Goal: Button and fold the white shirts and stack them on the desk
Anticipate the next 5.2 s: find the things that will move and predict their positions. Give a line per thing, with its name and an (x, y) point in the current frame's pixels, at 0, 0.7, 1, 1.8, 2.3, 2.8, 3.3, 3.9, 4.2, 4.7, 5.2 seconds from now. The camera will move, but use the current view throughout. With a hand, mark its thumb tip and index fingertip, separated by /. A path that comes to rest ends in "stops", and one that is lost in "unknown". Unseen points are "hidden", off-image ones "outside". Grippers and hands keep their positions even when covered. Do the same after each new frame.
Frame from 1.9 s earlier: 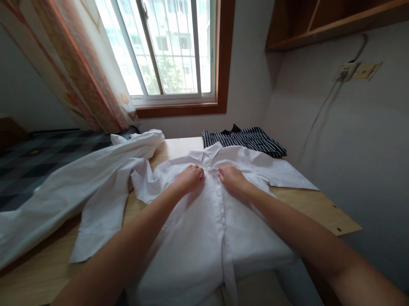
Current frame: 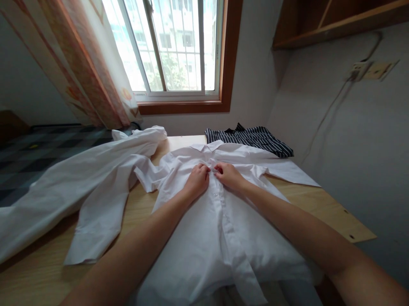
left hand: (208, 173)/(212, 173) (210, 174)/(210, 176) (209, 171)/(208, 175) (209, 172)/(207, 179) (209, 173)/(207, 180) (209, 173)/(208, 180) (209, 173)/(208, 180) (211, 170)/(208, 180) (209, 169)/(209, 178) (206, 171)/(208, 178) (205, 170)/(206, 177)

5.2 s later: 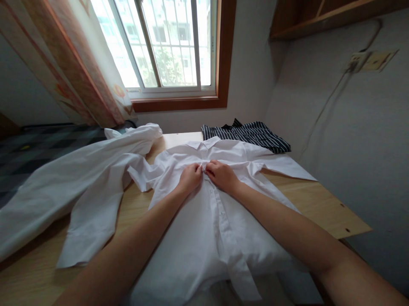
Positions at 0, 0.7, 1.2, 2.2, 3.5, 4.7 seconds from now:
white button-up shirt: (212, 197) (212, 197) (213, 197) (213, 197) (213, 197) (214, 167)
left hand: (201, 167)/(202, 174) (201, 168)/(203, 174) (202, 168)/(203, 174) (205, 168)/(205, 174) (186, 164)/(188, 160) unknown
right hand: (206, 170)/(206, 173) (207, 169)/(208, 174) (206, 168)/(206, 172) (208, 166)/(211, 172) (229, 154)/(226, 154) (249, 109)/(247, 105)

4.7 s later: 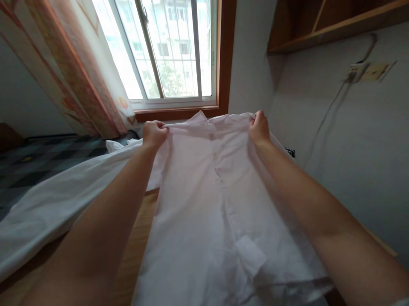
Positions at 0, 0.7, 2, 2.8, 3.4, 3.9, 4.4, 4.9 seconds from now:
white button-up shirt: (217, 178) (217, 189) (217, 191) stops
right hand: (252, 120)/(251, 116) (217, 170)/(219, 173) (216, 183)/(221, 188) (217, 181)/(215, 183) (216, 182)/(215, 183) (216, 181)/(214, 182) (216, 182)/(214, 183) (215, 182)/(216, 186)

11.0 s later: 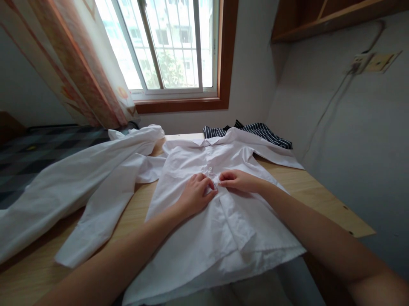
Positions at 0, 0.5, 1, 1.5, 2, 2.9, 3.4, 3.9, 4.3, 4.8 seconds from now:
left hand: (216, 192)/(213, 191) (217, 193)/(213, 195) (216, 194)/(210, 199) (218, 191)/(211, 197) (219, 190)/(214, 193) (218, 185)/(213, 192) (219, 184)/(211, 191) (218, 183)/(212, 191) (219, 183)/(210, 192) (217, 188)/(210, 192)
right hand: (218, 186)/(223, 187) (219, 191)/(226, 189) (224, 186)/(220, 186) (218, 190)/(217, 190) (219, 190)/(216, 191) (213, 191)/(218, 190) (212, 191)/(217, 194) (210, 190)/(218, 193) (212, 183)/(218, 190) (212, 180)/(219, 190)

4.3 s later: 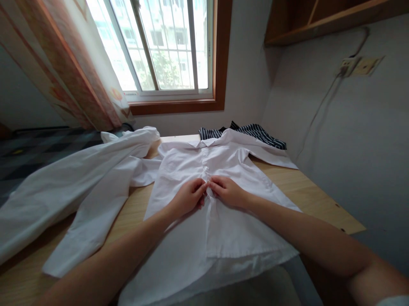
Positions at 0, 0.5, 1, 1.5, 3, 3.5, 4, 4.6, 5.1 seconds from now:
white button-up shirt: (207, 182) (207, 183) (207, 185) (209, 188) (213, 207) (212, 204) (213, 199) (216, 231) (217, 244)
left hand: (214, 185)/(206, 194) (213, 190)/(206, 194) (190, 179)/(193, 175) (195, 197)/(197, 183) unknown
right hand: (208, 185)/(214, 192) (207, 182)/(215, 192) (223, 172)/(222, 175) (232, 187)/(229, 175) outside (235, 197)/(237, 201) (225, 189)/(220, 185) (234, 233)/(225, 212) (240, 198)/(233, 187)

